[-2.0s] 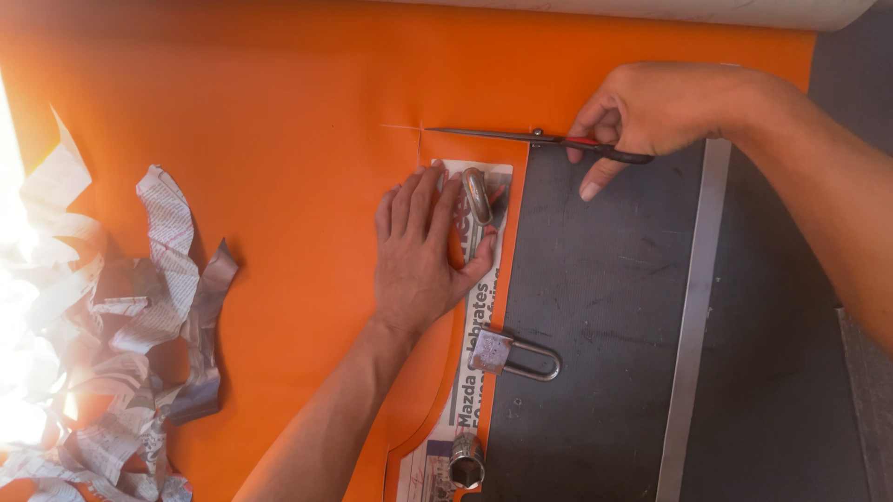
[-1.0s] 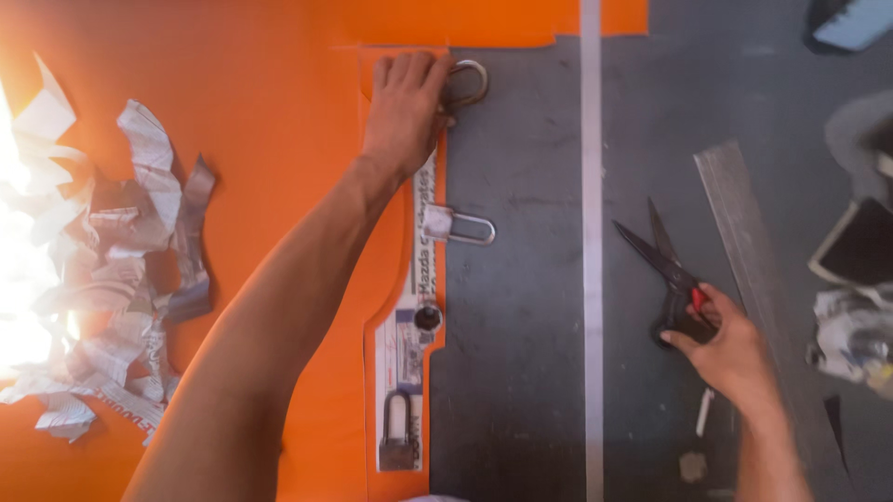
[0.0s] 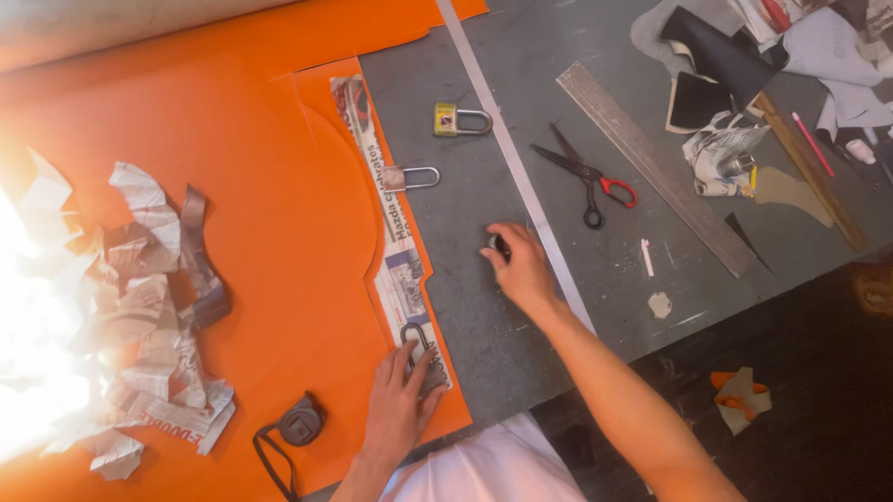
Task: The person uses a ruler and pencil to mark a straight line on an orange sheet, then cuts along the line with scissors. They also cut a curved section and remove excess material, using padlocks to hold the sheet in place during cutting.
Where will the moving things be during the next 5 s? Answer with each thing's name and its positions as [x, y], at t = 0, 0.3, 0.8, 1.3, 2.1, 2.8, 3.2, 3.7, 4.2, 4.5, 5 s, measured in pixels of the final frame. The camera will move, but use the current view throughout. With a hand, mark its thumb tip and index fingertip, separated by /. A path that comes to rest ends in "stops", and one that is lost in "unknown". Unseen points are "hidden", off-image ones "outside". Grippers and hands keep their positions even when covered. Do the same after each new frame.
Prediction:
silver padlock with rusty body: [407, 179] [407, 179] [373, 209] [459, 180] [461, 173] stops
dark rusty padlock: [417, 351] [418, 355] [484, 331] stops
newspaper pattern strip: [395, 237] [395, 237] [395, 237] [395, 237] [332, 302] [328, 287] stops
curved orange strip with beige backing: [395, 254] [395, 254] [395, 254] [395, 254] [316, 291] [358, 306] [359, 307] [362, 309] [357, 311] stops
short white pencil: [647, 257] [647, 257] [647, 257] hidden hidden [575, 273] [435, 384] [435, 400] [462, 391] [459, 372] [426, 368]
left hand: [441, 392]/[430, 353] [428, 401]/[435, 365] [464, 419]/[448, 382] [396, 454]/[386, 434] [233, 252]/[215, 228] [384, 396]/[363, 367] [395, 414]/[372, 378] [401, 416]/[368, 375] [403, 420]/[369, 377] [405, 419]/[371, 377] [408, 420]/[362, 376]
right hand: [483, 255]/[490, 231] [498, 267]/[503, 236] [387, 256]/[378, 215] [445, 213]/[444, 177] [635, 252]/[647, 233] [562, 290]/[561, 281] [406, 403]/[394, 389] [407, 409]/[393, 399] [423, 402]/[415, 393] [419, 388]/[414, 379] [385, 392]/[378, 382]

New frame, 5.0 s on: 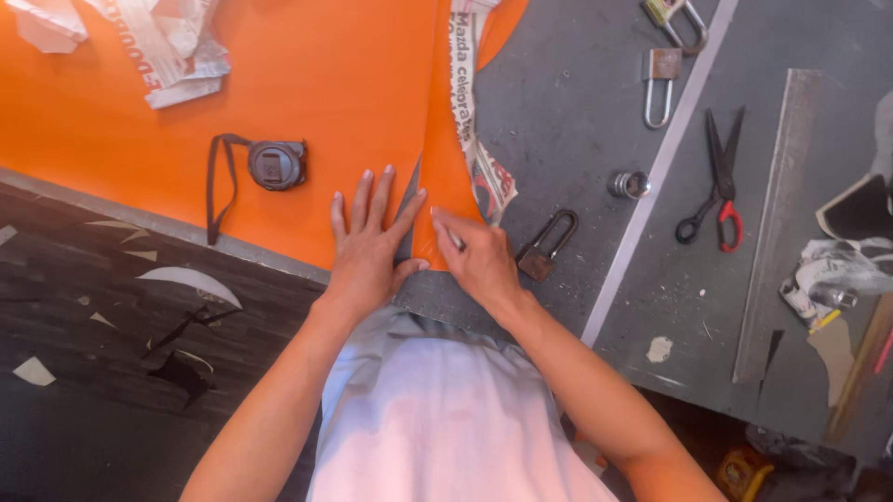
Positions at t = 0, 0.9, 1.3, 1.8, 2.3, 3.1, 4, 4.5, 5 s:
newspaper pattern strip: [463, 77] [463, 77] [463, 40] [492, 63] [661, 252] [702, 301] outside outside outside
curved orange strip with beige backing: [442, 125] [446, 119] [434, 102] [470, 101] stops
short white pencil: [451, 231] [479, 248] [518, 51] [615, 162] [729, 294] [670, 420] outside outside outside
long narrow metal straightedge: [657, 167] [657, 167] [657, 167] [657, 167] [657, 167] [751, 132] [822, 108] stops
white paper cup: hidden hidden hidden hidden outside outside outside [886, 361] [888, 375]
left hand: [425, 269]/[421, 195] [423, 269]/[422, 195] [406, 283]/[411, 214] [409, 263]/[413, 223] [558, 292]/[590, 220] [734, 319]/[737, 312] outside outside outside
right hand: [434, 230]/[432, 214] [468, 247]/[459, 237] [504, 41]/[501, 18] [501, 78]/[500, 64] [706, 318]/[723, 302] [682, 419]/[687, 417] outside outside outside

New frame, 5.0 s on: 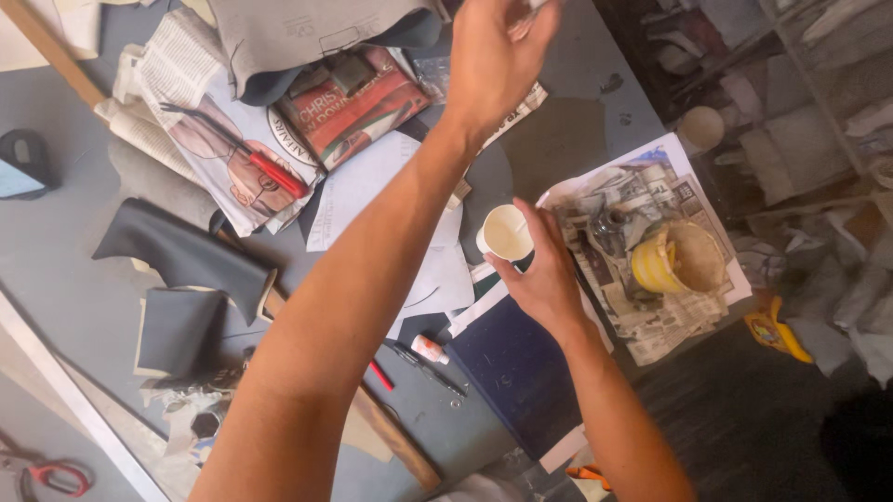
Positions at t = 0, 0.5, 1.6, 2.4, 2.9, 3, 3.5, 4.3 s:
newspaper pattern strip: [523, 84] [460, 132] hidden hidden hidden hidden hidden hidden
short white pencil: [533, 212] [527, 183] [207, 488] outside stops
white paper cup: [507, 234] [500, 213] hidden hidden hidden hidden hidden hidden
left hand: [543, 26]/[537, 5] [415, 217]/[430, 180] outside outside outside outside outside outside
right hand: [490, 255]/[519, 200] [472, 244]/[501, 182] outside outside outside outside outside outside

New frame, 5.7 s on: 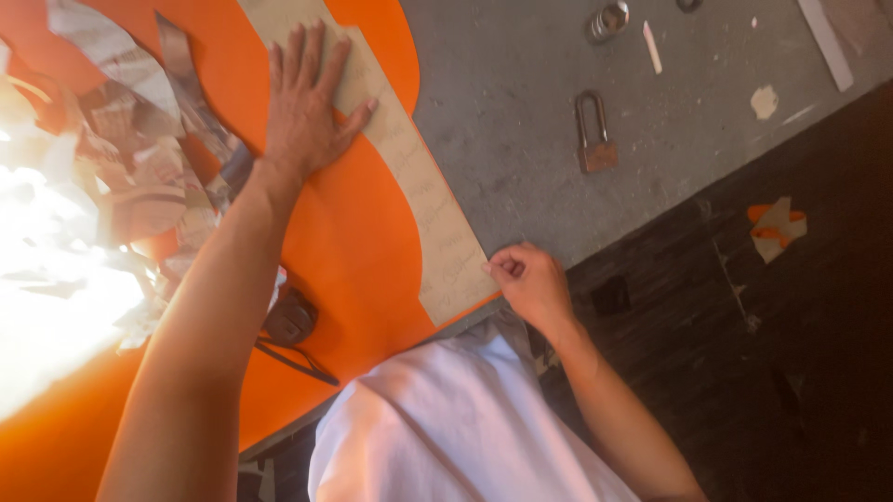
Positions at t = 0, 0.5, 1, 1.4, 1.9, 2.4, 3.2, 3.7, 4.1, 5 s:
dark rusty padlock: [594, 137] [594, 137] [594, 137] [594, 137] [594, 137] [594, 137] [594, 137] [598, 144] [463, 262] [418, 287]
shiny metal socket: [607, 21] [607, 21] [607, 21] [607, 21] [607, 21] [607, 21] [607, 21] [607, 21] [607, 21] [426, 141]
curved orange strip with beige backing: [384, 125] [391, 130] [385, 125] [391, 127] [394, 137] [393, 133] [397, 134] [404, 135] [386, 117] [317, 107]
left hand: [371, 101]/[344, 36] [365, 104]/[346, 48] [369, 106]/[345, 47] [362, 104]/[339, 55] [352, 114]/[339, 69] [353, 110]/[339, 57] [355, 109]/[340, 65] [361, 109]/[346, 76] [361, 103]/[335, 51] [302, 111]/[272, 70]
right hand: [487, 265]/[495, 263] [488, 274]/[497, 269] [486, 271]/[496, 267] [488, 271]/[499, 268] [489, 272]/[500, 268] [491, 272]/[501, 268] [569, 201]/[589, 178] [566, 183]/[582, 148] [454, 302]/[453, 261] [420, 155]/[407, 113]

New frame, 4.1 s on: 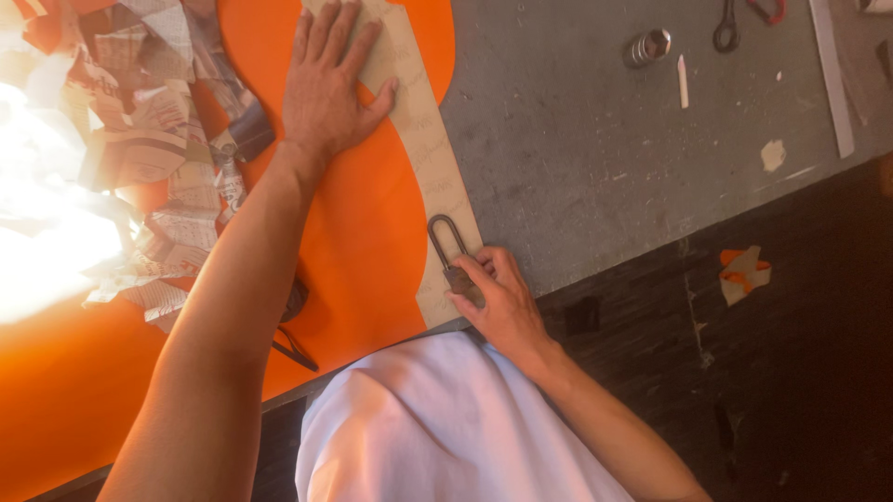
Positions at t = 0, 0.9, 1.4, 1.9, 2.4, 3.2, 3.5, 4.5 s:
dark rusty padlock: [453, 262] [432, 284] stops
shiny metal socket: [649, 47] [434, 135] [469, 78] [399, 134] [395, 112] stops
curved orange strip with beige backing: [412, 105] [377, 86] [373, 92] [362, 85] [353, 76] [372, 79] [383, 88] [399, 130]
left hand: [388, 85]/[372, 27] [328, 82]/[305, 33] [360, 154]/[299, 69] [371, 185]/[311, 79] [366, 173]/[290, 63] [358, 171]/[279, 53] [357, 168]/[277, 52] [368, 195]/[265, 147]
right hand: [449, 301]/[455, 260] [444, 149]/[439, 105] [441, 102]/[432, 52] [370, 154]/[345, 108] outside outside outside outside

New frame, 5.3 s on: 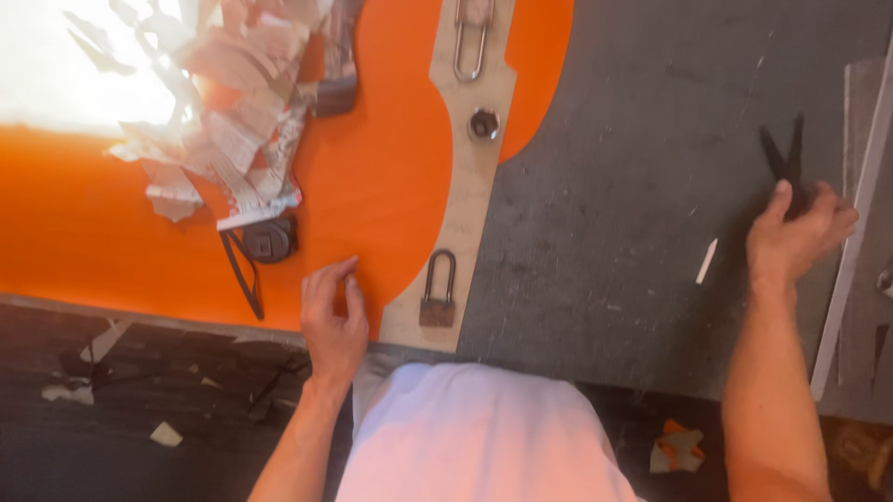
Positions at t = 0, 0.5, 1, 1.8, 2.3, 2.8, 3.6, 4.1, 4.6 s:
scissors with red and black handles: [788, 174] [792, 239] [723, 344] [423, 423] [413, 414] [410, 410] [408, 396] [392, 386] [370, 373]
left hand: [351, 284]/[352, 262] [362, 310]/[372, 295] [438, 348]/[450, 308] [422, 315]/[445, 306] [416, 333]/[441, 328] [409, 336]/[439, 327] [397, 335]/[455, 309] [410, 319]/[453, 309] [408, 319]/[455, 310]
right hand: [776, 192]/[810, 182] [773, 293]/[814, 257] [621, 384]/[657, 357] [404, 479]/[410, 455] [383, 464]/[397, 438] [377, 459]/[393, 441] [374, 440]/[388, 425] [352, 427]/[363, 417] [328, 393]/[330, 394]

